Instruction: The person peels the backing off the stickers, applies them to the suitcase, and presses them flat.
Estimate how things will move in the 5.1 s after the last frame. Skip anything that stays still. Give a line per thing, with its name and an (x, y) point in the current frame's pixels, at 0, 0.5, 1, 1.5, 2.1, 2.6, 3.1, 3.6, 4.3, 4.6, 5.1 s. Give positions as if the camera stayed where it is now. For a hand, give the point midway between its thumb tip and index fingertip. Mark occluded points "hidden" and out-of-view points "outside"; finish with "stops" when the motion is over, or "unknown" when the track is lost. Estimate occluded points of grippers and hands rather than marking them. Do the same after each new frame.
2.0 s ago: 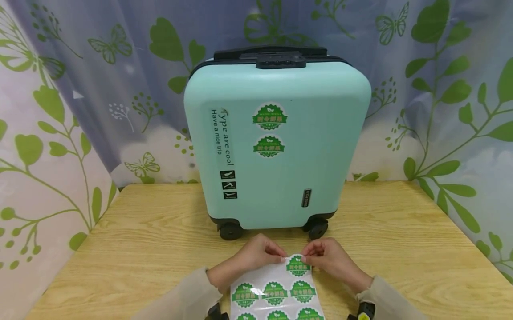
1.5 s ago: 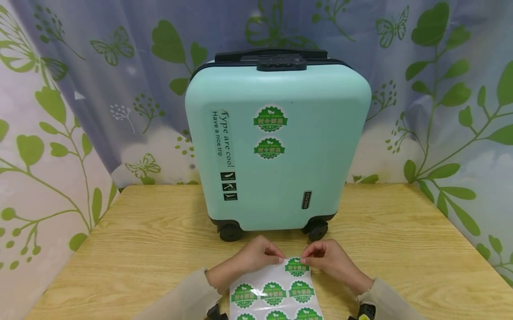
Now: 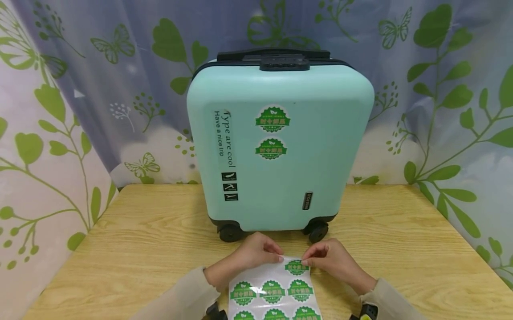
round green sticker: (297, 267) (296, 267) (297, 270) (298, 279) (295, 262) (293, 260) (293, 249) (290, 234) (284, 214) (282, 209) (280, 205)
left hand: (281, 252) (281, 250) (282, 250) (279, 249) (280, 249) (275, 248) (271, 241) (269, 229) (268, 211) (270, 206) (267, 202)
right hand: (299, 255) (299, 256) (301, 262) (304, 266) (300, 251) (298, 248) (298, 236) (296, 222) (292, 206) (290, 201) (286, 196)

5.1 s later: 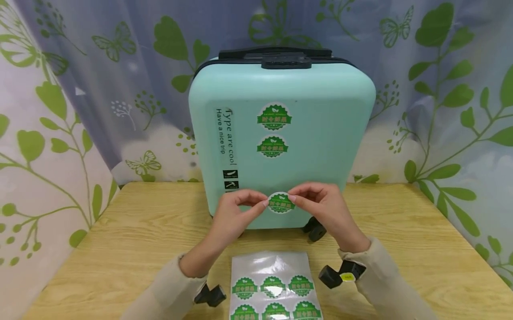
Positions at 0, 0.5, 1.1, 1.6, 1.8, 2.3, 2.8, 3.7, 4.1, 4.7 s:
round green sticker: (281, 203) (278, 197) (274, 189) (272, 184) (271, 181) (271, 177) (271, 175) stops
left hand: (268, 200) (266, 195) (262, 188) (260, 184) (260, 182) (260, 179) (259, 177) stops
right hand: (287, 194) (289, 188) (287, 189) (284, 185) (283, 183) (282, 180) (281, 178) stops

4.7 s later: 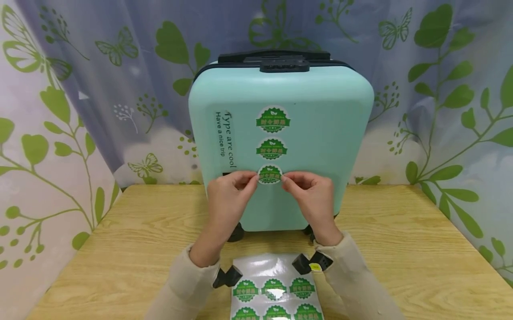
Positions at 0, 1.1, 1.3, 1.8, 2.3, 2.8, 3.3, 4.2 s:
left hand: (259, 176) (259, 177) (260, 176) (263, 174) (269, 170) (274, 169) (279, 169) (282, 171)

